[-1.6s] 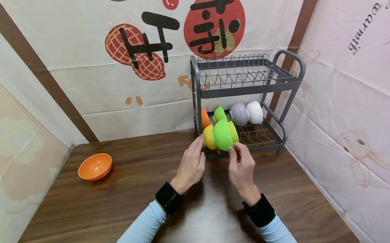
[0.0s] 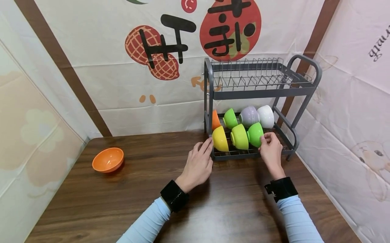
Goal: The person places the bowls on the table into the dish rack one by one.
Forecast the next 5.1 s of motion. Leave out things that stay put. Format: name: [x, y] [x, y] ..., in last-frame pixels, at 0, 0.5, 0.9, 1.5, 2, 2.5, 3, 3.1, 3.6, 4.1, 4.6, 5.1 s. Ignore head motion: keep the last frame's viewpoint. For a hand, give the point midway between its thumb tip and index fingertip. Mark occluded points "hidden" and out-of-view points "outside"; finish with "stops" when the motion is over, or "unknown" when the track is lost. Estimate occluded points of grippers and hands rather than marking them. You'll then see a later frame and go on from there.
orange plastic bowl: [108, 160] [108, 160] [108, 160] [108, 160] [108, 160] [107, 161] [108, 169] [111, 168] [129, 165] [146, 161] [160, 161] [164, 159]
left hand: [204, 149] [204, 149] [199, 155] [167, 161] [116, 163] [110, 169] [113, 179] [116, 179] [134, 177] [148, 176] [160, 176] [164, 176]
right hand: [254, 136] [255, 137] [246, 138] [186, 163] [153, 168] [139, 176] [136, 179] [137, 177] [150, 169] [160, 166] [169, 164] [172, 166]

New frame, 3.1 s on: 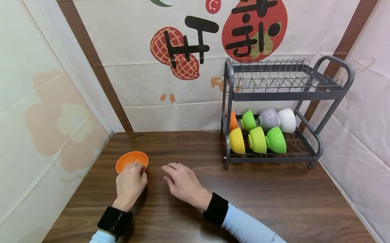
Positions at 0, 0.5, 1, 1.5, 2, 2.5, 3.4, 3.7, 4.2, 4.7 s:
orange plastic bowl: [132, 161] [149, 160] [165, 157] [178, 158] [182, 156] [192, 156] [219, 151] [232, 146] [278, 134] [297, 137]
left hand: [136, 172] [153, 171] [166, 172] [177, 173] [181, 172] [189, 171] [205, 156] [204, 149] [218, 152] [218, 154]
right hand: [155, 172] [168, 165] [177, 162] [186, 162] [189, 164] [195, 166] [216, 160] [233, 156] [278, 144] [297, 140]

